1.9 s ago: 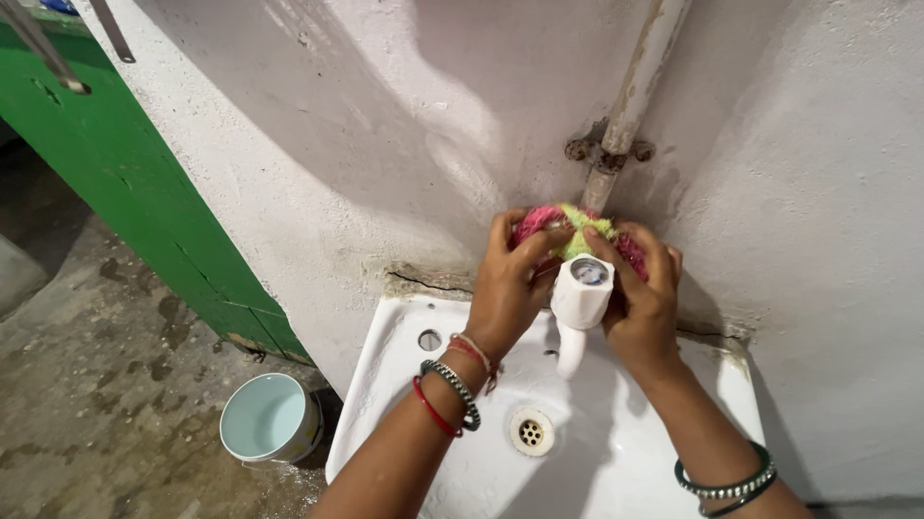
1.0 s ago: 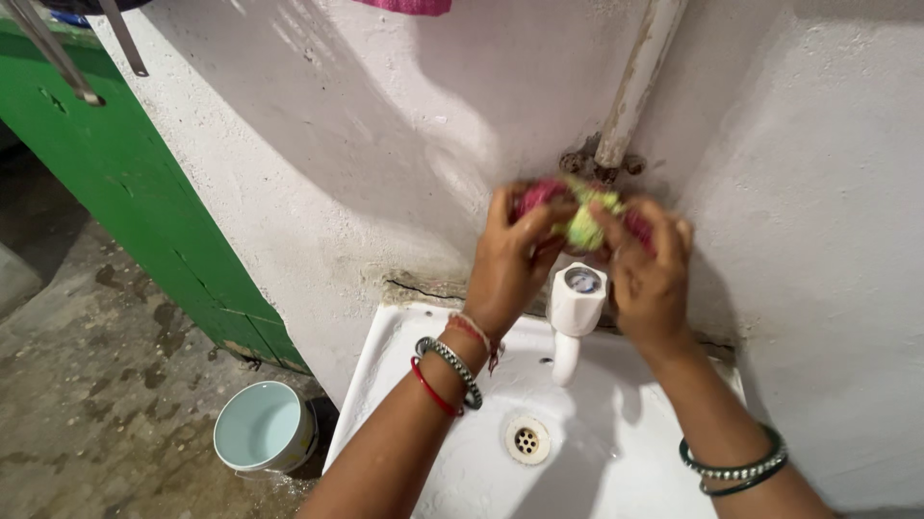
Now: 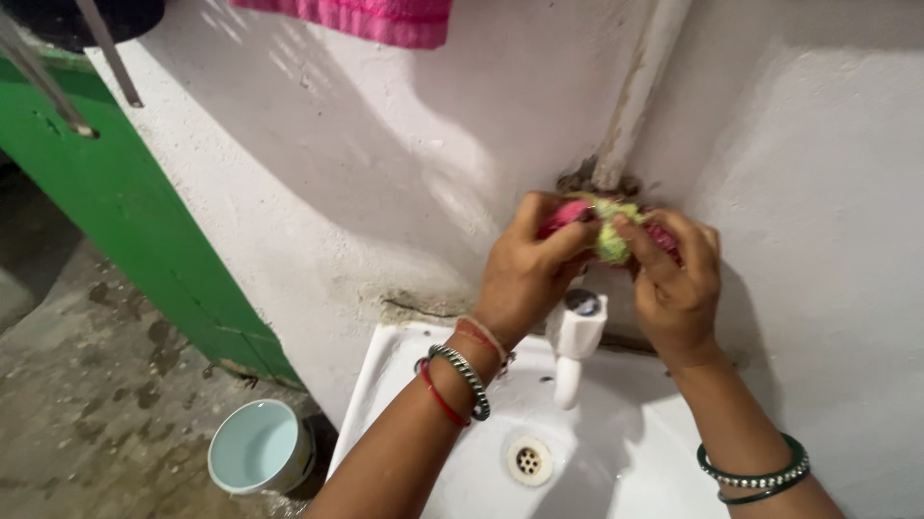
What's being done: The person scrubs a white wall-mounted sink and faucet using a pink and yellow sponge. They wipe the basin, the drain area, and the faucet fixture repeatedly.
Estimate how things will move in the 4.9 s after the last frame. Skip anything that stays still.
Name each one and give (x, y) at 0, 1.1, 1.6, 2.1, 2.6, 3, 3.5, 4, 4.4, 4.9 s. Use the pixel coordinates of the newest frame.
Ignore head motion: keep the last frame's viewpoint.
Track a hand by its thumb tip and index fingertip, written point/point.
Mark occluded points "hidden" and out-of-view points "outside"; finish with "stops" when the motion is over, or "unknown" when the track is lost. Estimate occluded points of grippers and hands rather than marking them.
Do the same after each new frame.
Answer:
pink and yellow scrubbing sponge: (608, 229) (570, 270) (566, 272) (566, 272) (553, 285) (534, 294) (543, 295) (570, 285) (552, 288) (540, 304)
left hand: (582, 253)/(587, 228) (550, 279)/(553, 255) (545, 290)/(550, 265) (546, 291)/(552, 265) (534, 304)/(535, 281) (527, 306)/(527, 286) (535, 318)/(536, 298) (552, 307)/(554, 288) (536, 312)/(538, 295) (525, 331)/(526, 316)
right hand: (653, 248)/(616, 212) (587, 300)/(579, 269) (582, 302)/(572, 270) (581, 301)/(572, 269) (578, 335)/(561, 294) (573, 300)/(556, 284) (590, 301)/(569, 279) (613, 315)/(598, 292) (604, 309)/(590, 285) (583, 307)/(563, 287)

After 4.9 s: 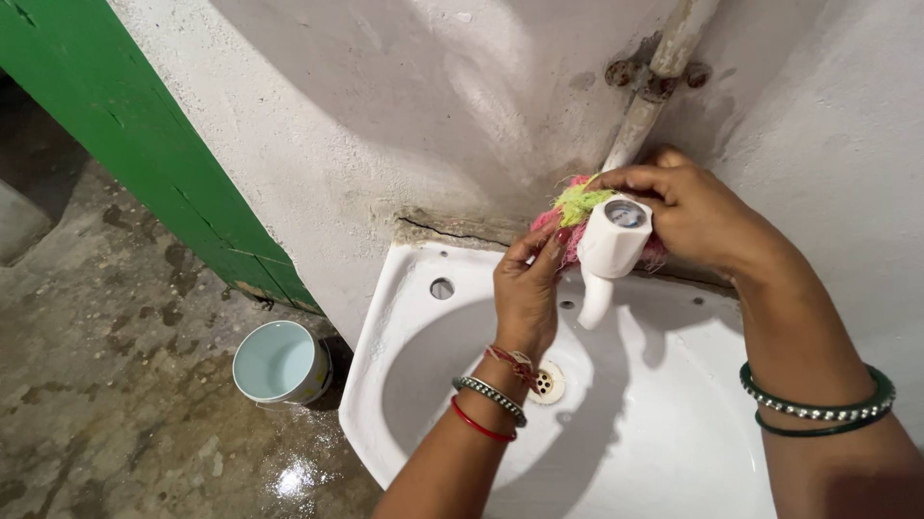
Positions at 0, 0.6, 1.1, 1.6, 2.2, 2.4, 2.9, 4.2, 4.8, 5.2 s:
pink and yellow scrubbing sponge: (576, 209) (588, 200) (646, 228) (652, 233) (654, 258) (696, 293) (644, 254) (628, 298) (637, 277) (632, 252)
left hand: (560, 238)/(560, 223) (565, 225)/(571, 210) (594, 208)/(603, 188) (581, 204)/(595, 188) (647, 210)/(646, 186) (641, 210)/(640, 170) (588, 193)/(632, 193) (613, 215)/(611, 191) (638, 215)/(632, 184) (613, 213)/(602, 179)
right hand: (624, 211)/(602, 191) (644, 203)/(618, 188) (647, 259)/(657, 225) (652, 270)/(660, 221) (658, 240)/(665, 209) (747, 254)/(758, 223) (660, 189)/(654, 165) (683, 234)/(636, 206) (693, 254)/(674, 224) (699, 208)/(669, 184)

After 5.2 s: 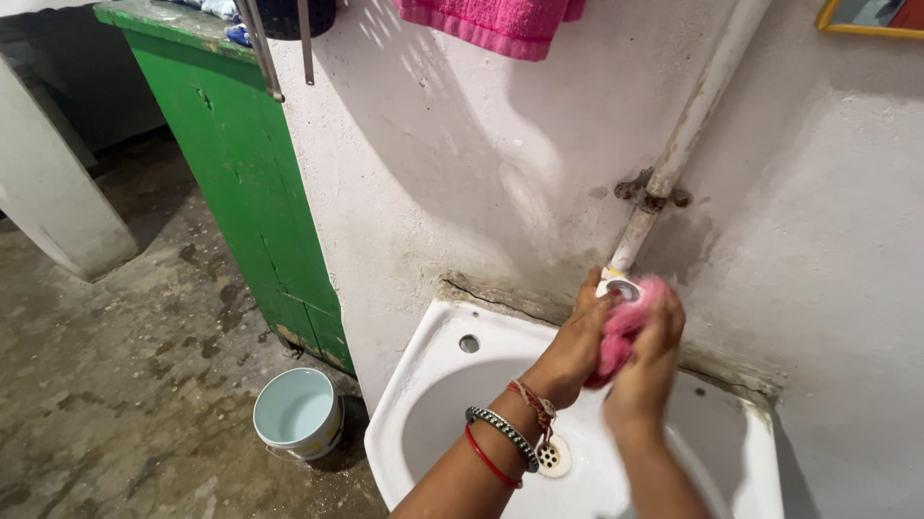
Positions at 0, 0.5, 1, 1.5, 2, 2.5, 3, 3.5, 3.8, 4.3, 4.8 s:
pink and yellow scrubbing sponge: (624, 326) (602, 321) (580, 338) (647, 309) (630, 344) (600, 384) (594, 353) (617, 340) (601, 341) (596, 331) (612, 336)
left hand: (610, 293)/(606, 268) (592, 303)/(610, 300) (586, 309)/(610, 316) (620, 286)/(586, 265) (621, 293)/(613, 279) (627, 290)/(620, 275) (609, 396)/(594, 343) (636, 359)/(584, 314) (568, 313)/(596, 320) (568, 304)/(612, 326) (582, 304)/(598, 310)
right hand: (674, 295)/(657, 277) (629, 291)/(634, 270) (584, 276)/(600, 268) (666, 267)/(632, 257) (673, 308)/(654, 289) (653, 333)/(652, 324) (630, 344)/(644, 337) (651, 347)/(607, 321) (592, 363)/(625, 338) (606, 350)/(631, 329) (633, 341)/(632, 332)

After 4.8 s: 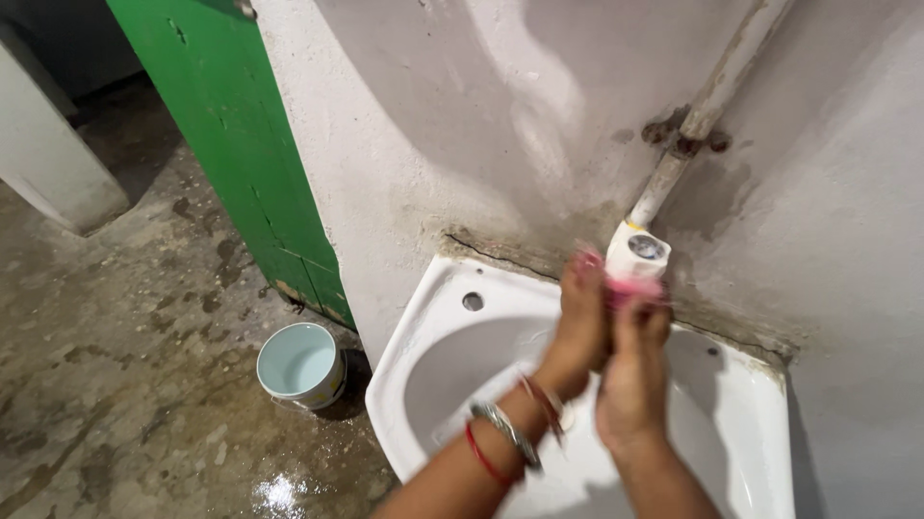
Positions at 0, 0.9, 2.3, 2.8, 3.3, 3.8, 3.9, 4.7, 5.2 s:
pink and yellow scrubbing sponge: (624, 293) (609, 289) (612, 294) (612, 294) (597, 291) (620, 235) (618, 256) (610, 245) (607, 390)
left hand: (594, 259)/(608, 265) (601, 291)/(569, 270) (570, 256)/(586, 252) (583, 256)/(586, 252) (622, 287)/(589, 254) (600, 215)/(609, 189) (594, 264)/(580, 218) (598, 236)/(595, 212) (581, 369)/(571, 338)
right hand: (649, 298)/(643, 288) (672, 284)/(627, 275) (670, 288)/(652, 260) (673, 283)/(648, 261) (645, 336)/(645, 311) (681, 372)/(670, 355) (675, 373)/(662, 357) (642, 355)/(621, 338) (633, 386)/(596, 372)

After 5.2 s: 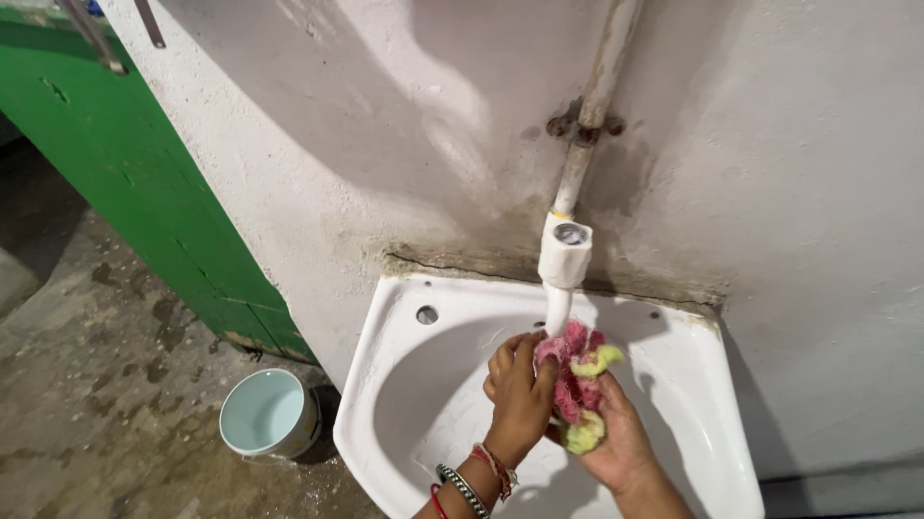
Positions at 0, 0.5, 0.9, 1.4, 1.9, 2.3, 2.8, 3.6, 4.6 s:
pink and yellow scrubbing sponge: (579, 378) (602, 233) (592, 171) (584, 207) (585, 170) (576, 156) (583, 164) (577, 176) (589, 136)
left hand: (550, 363)/(537, 335) (564, 253)/(563, 226) (564, 230)/(565, 211) (576, 240)/(569, 221) (571, 217)/(534, 156) (556, 167)/(545, 123) (563, 180)/(557, 119) (567, 195)/(552, 151) (569, 148)/(563, 106)
right hand: (603, 369)/(568, 362) (601, 263)/(610, 215) (610, 197)/(593, 169) (603, 258)/(594, 235) (594, 222)/(573, 191) (590, 197)/(580, 178) (613, 204)/(586, 187) (615, 214)/(586, 194) (623, 179)/(594, 158)

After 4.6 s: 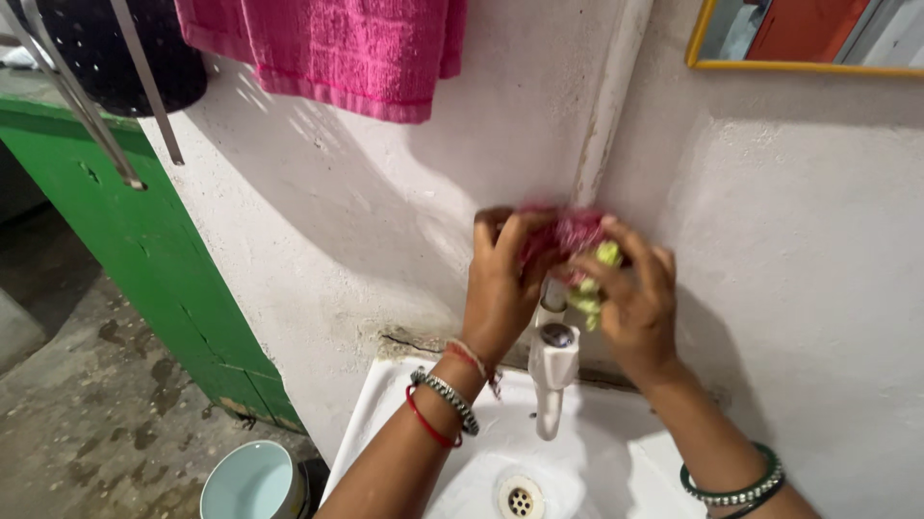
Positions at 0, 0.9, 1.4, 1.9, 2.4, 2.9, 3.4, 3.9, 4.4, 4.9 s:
pink and yellow scrubbing sponge: (570, 242) (579, 220) (585, 207) (567, 252) (556, 282) (560, 279) (551, 306) (560, 303) (596, 333) (580, 340)
left hand: (550, 254)/(544, 217) (560, 232)/(555, 195) (553, 217)/(550, 183) (548, 265)/(541, 237) (547, 291)/(532, 269) (540, 282)/(535, 265) (530, 319)/(528, 314) (534, 319)/(539, 302) (527, 311)/(529, 289) (536, 336)/(552, 321)
right hand: (606, 281)/(575, 263) (620, 249)/(581, 229) (611, 251)/(576, 233) (591, 290)/(565, 274) (581, 309)/(561, 293) (603, 324)/(567, 297) (596, 350)/(569, 312) (588, 339)/(576, 315) (619, 363)/(614, 335) (601, 334)/(578, 317)

